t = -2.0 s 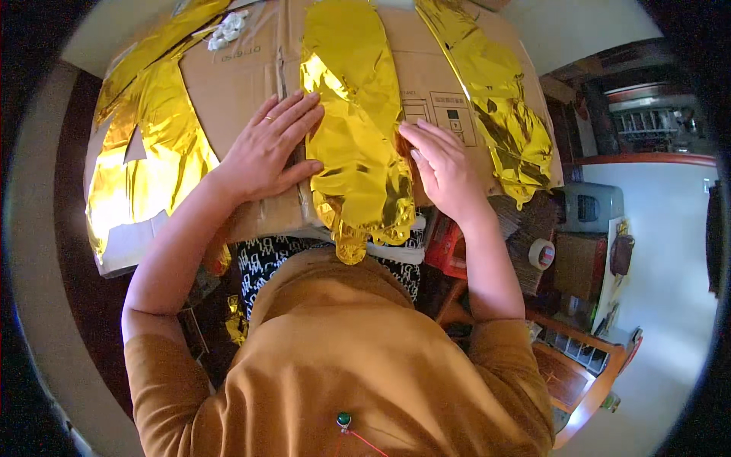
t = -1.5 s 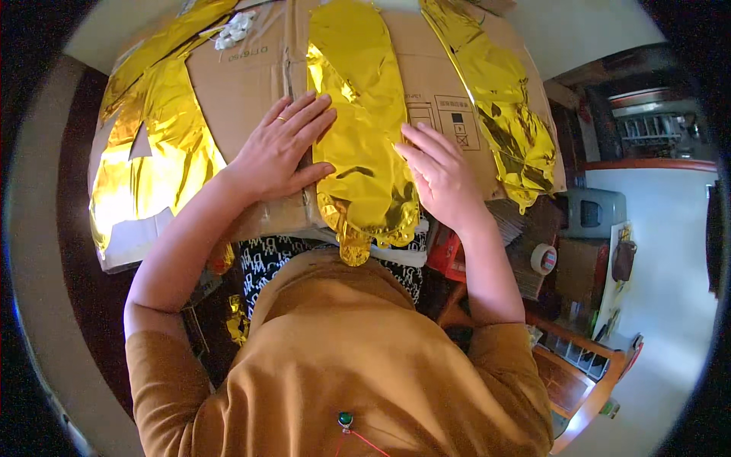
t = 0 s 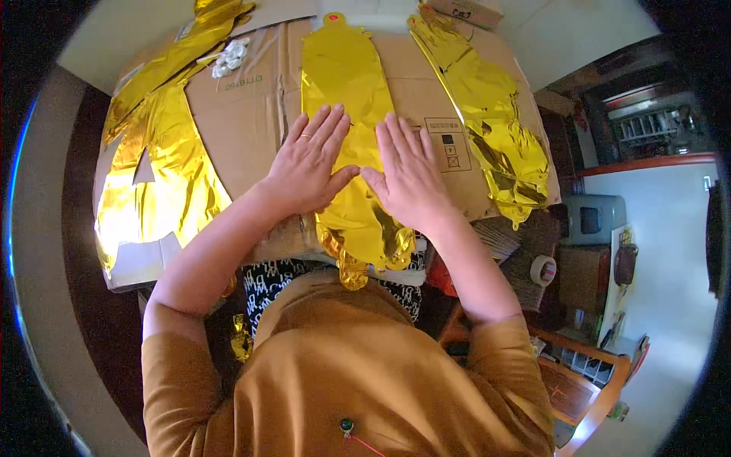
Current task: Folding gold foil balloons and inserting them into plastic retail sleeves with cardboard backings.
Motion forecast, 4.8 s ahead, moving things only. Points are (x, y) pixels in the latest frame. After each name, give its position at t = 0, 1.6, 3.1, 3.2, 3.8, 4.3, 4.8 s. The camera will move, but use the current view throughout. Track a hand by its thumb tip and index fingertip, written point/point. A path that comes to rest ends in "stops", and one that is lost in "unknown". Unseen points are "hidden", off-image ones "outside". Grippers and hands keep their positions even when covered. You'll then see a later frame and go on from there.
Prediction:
long gold foil balloon: (352, 143) (374, 187) (374, 187) (374, 187) (374, 187) (368, 219) (372, 224)
printed cardboard backing card: hidden outside (346, 107) (339, 132) (351, 129) (353, 156) (351, 163)
left hand: (351, 167)/(344, 116) (366, 177)/(369, 125) (283, 209)/(284, 192) (284, 213)/(292, 193) (329, 245)/(347, 205) (341, 278)/(355, 258) (313, 248)/(322, 218)
right hand: (364, 168)/(386, 121) (392, 228)/(406, 172) (413, 141)/(395, 122) (402, 179)/(383, 161) (436, 177)/(406, 165) (438, 216)/(406, 196) (417, 221)/(403, 202)

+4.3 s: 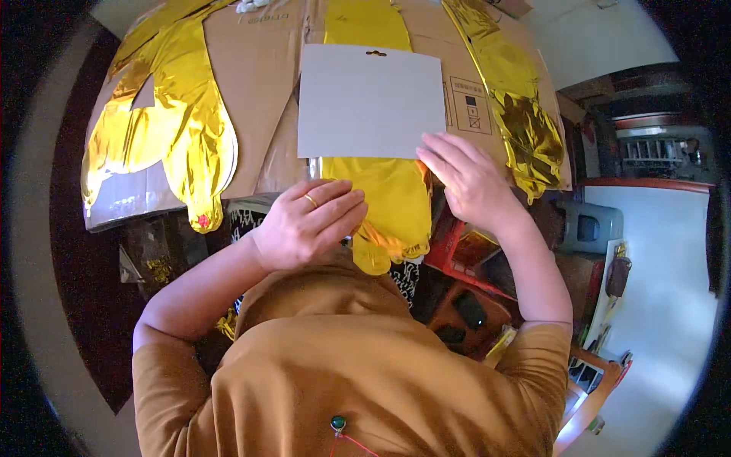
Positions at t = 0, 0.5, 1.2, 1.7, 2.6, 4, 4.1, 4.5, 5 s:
long gold foil balloon: (375, 177) (377, 186) (373, 124) (372, 113) (375, 111) (374, 32) (395, 43) (367, 128) (369, 137)
printed cardboard backing card: (371, 103) (369, 106) (368, 98) (369, 94) (407, 18) (374, 123) (374, 123) (370, 123) (375, 129)
left hand: (342, 227)/(362, 204) (314, 191)/(331, 155) (343, 185)/(346, 162) (362, 207)/(360, 130) (397, 213)/(403, 140) (390, 158)/(392, 115) (390, 157)/(393, 114) (347, 160)/(350, 121) (361, 130)/(349, 70)
right hand: (453, 176)/(424, 148) (430, 179)/(420, 153) (412, 144)/(426, 113) (408, 144)/(421, 93) (475, 3)/outside (395, 49)/(393, 46) (405, 77)/(401, 68) (418, 117)/(394, 105) (377, 85)/(381, 51)

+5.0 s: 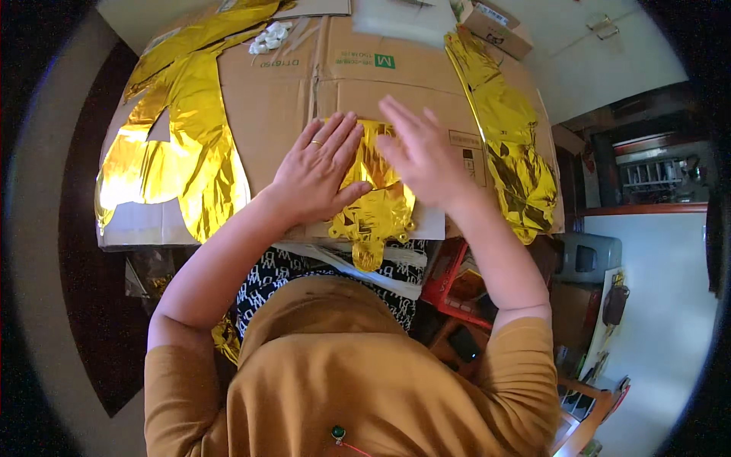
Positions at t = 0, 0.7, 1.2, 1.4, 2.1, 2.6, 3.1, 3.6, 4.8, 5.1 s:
long gold foil balloon: (372, 183) (382, 197) (383, 234) (406, 214) (399, 177) (386, 157) (376, 160) (392, 167) (384, 181) (384, 182)
printed cardboard backing card: (377, 183) (385, 200) (383, 237) (394, 212) (397, 191) (385, 175) (373, 180) (364, 181) (426, 88) (373, 132)
left hand: (364, 184)/(355, 124) (354, 225)/(356, 150) (350, 253)/(361, 176) (302, 168)/(333, 137) (360, 173)/(371, 148) (376, 142)/(385, 90) (360, 179)/(363, 121) (381, 187)/(388, 128) (374, 194)/(384, 133) (375, 198)/(385, 136)
right hand: (380, 143)/(385, 106) (421, 245)/(416, 175) (430, 243)/(419, 229) (453, 236)/(449, 218) (372, 283)/(353, 279) (401, 141)/(417, 107) (392, 170)/(413, 127) (420, 231)/(423, 246) (468, 130)/(472, 135) (430, 174)/(443, 174)

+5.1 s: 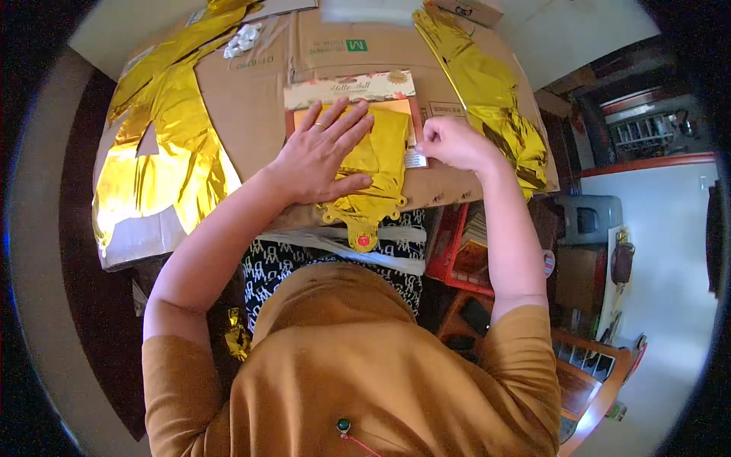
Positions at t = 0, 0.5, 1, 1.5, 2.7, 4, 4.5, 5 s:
long gold foil balloon: (371, 160) (372, 146) (375, 138) (374, 136) (351, 130) (352, 120) (355, 114) (362, 106)
printed cardboard backing card: (354, 114) (353, 126) (354, 128) stops
left hand: (365, 177)/(366, 115) (368, 149)/(359, 93) (364, 128)/(354, 88) (365, 126)/(355, 84) (319, 116)/(308, 66) (302, 109)/(314, 100) (308, 106)/(308, 103) (315, 108)/(320, 98)
right hand: (416, 147)/(430, 146) (415, 101)/(413, 92) (404, 99)/(402, 94) (408, 100)/(398, 86) (368, 127)/(383, 79) (375, 160)/(357, 138) (383, 156)/(363, 132) (390, 134)/(371, 113)

